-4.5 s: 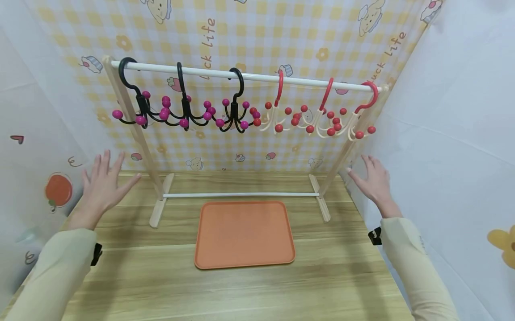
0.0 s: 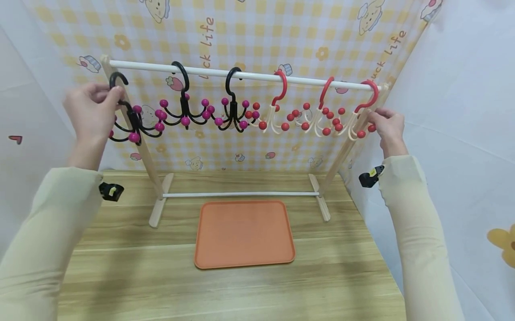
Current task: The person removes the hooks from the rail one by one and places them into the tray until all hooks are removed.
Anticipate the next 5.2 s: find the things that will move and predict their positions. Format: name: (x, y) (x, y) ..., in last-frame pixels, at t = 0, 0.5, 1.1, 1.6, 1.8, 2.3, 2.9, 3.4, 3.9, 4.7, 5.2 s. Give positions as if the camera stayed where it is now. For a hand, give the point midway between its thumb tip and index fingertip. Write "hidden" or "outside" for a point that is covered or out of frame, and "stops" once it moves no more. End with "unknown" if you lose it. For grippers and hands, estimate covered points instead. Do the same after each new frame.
black hook with magenta beads: (134, 120) (152, 150) (177, 171) (196, 188) (201, 195) (213, 201) (219, 210) stops
left hand: (116, 86) (138, 123) (169, 149) (188, 169) (193, 177) (207, 189) (215, 201) (215, 206) (214, 204) (195, 149) (180, 109)

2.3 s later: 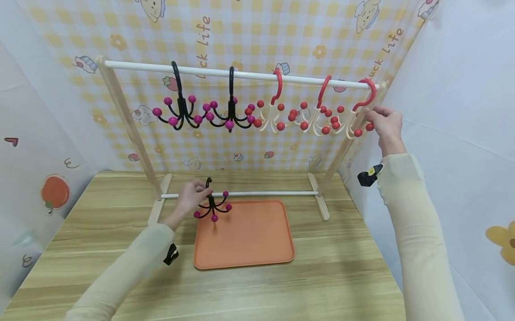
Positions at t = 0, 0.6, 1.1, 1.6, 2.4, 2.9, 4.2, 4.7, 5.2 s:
black hook with magenta beads: (212, 202) (217, 211) stops
left hand: (205, 190) (214, 202) (213, 207) (212, 205) (193, 150) (177, 110) (173, 72) (174, 72) (175, 62)

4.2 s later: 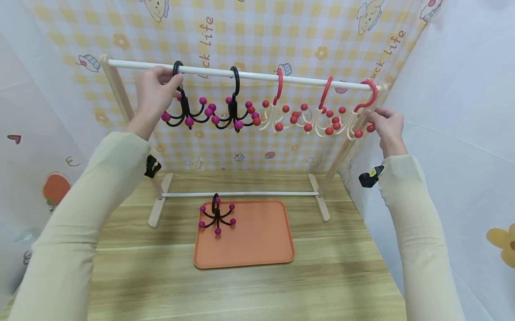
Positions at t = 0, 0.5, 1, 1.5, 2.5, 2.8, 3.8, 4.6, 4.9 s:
black hook with magenta beads: (184, 104) (186, 104) (185, 96) (186, 111) (201, 145) (211, 154) (241, 185) (247, 208) (249, 214)
left hand: (176, 72) (177, 72) (179, 62) (180, 78) (197, 122) (208, 133) (241, 172) (249, 197) (251, 204)

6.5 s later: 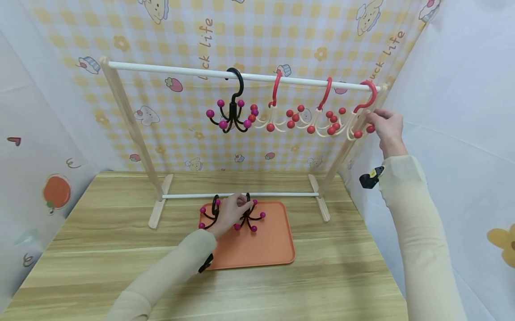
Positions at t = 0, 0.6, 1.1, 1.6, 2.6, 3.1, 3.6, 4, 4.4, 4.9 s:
left hand: (247, 203) (233, 173) (200, 134) (153, 104) (118, 95) (124, 102) stops
right hand: (368, 109) (368, 108) (368, 109) (368, 109) (367, 108) (368, 107) (369, 110) (370, 107) (385, 96) (359, 93)

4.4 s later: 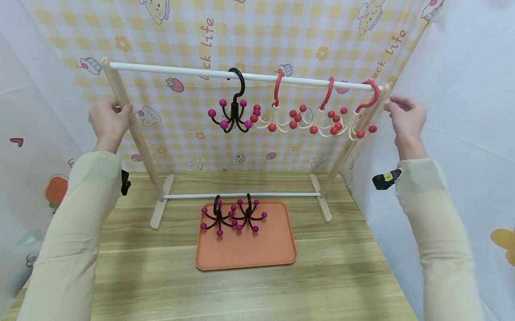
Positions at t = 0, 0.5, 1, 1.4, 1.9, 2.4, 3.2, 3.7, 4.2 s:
black hook with magenta beads: (235, 110) (235, 110) (235, 110) (235, 110) (235, 110) (235, 110) (234, 109) (225, 102) (231, 125)
right hand: (387, 95) (361, 93) (308, 107) (284, 107) (261, 99) (244, 92) (235, 85) (228, 76) (231, 100)

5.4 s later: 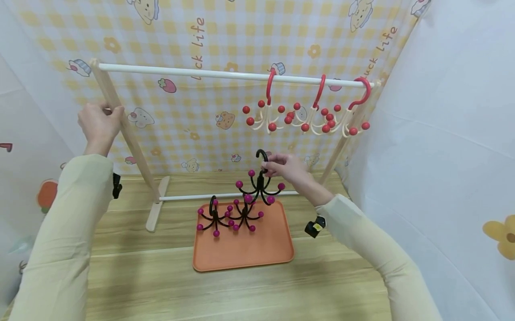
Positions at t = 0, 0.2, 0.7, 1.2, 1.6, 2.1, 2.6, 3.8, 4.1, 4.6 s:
black hook with magenta beads: (261, 183) (262, 191) (271, 200) (274, 208) (271, 210) stops
right hand: (260, 164) (262, 174) (271, 185) (275, 196) (273, 200) (272, 202) (278, 190) (286, 136) (287, 121) (277, 107)

